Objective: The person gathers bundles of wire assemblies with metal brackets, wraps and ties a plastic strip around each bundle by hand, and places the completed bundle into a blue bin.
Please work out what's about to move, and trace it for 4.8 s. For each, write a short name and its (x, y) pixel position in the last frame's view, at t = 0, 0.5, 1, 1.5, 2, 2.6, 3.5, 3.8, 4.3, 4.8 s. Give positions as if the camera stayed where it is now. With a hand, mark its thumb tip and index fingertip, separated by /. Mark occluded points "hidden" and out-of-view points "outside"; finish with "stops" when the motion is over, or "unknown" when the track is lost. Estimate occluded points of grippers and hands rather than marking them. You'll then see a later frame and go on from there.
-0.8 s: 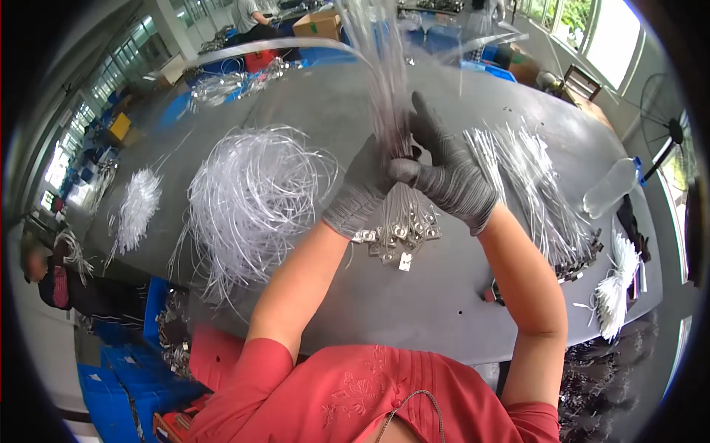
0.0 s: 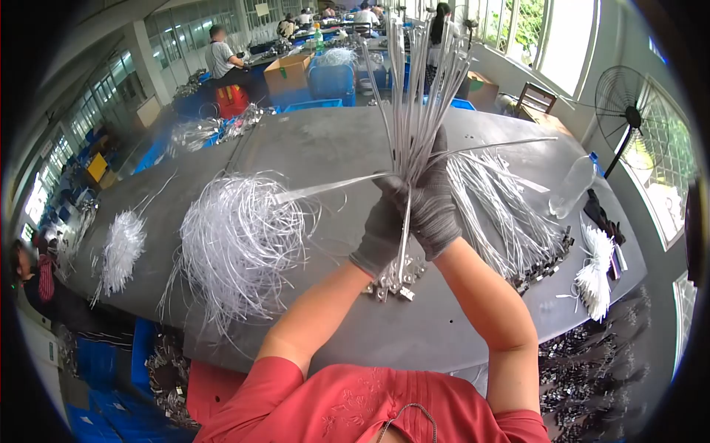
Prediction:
bundle of clear-sleeved wires with metal brackets: (407, 177) (415, 163) (422, 165) (445, 175) (455, 192) (450, 186) (405, 220) (357, 194) stops
left hand: (419, 202)/(419, 184) (419, 206)/(409, 179) (427, 215)/(418, 188) (445, 235)/(444, 219) (447, 245)/(449, 226) (452, 246)/(455, 236) (423, 216)/(417, 207) (398, 210)/(392, 190) (415, 218)/(402, 182) (420, 215)/(405, 177)
right hand: (375, 176)/(433, 122) (401, 143)/(401, 131) (400, 148)/(409, 118) (427, 162)/(422, 105) (503, 166)/(422, 104) (463, 127)/(423, 117) (402, 309)/(425, 273) (416, 296)/(410, 283) (402, 299)/(391, 278) (404, 290)/(404, 286)

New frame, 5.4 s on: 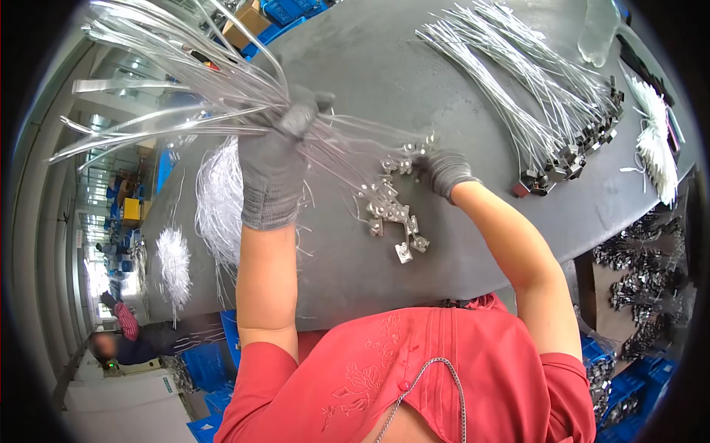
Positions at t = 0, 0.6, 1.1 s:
bundle of clear-sleeved wires with metal brackets: (277, 113) (307, 111) (303, 110)
left hand: (323, 104)/(319, 91) (353, 105)/(352, 94) (339, 104)/(341, 93)
right hand: (415, 187)/(415, 184) (427, 196)/(432, 182) (402, 191)/(397, 180)

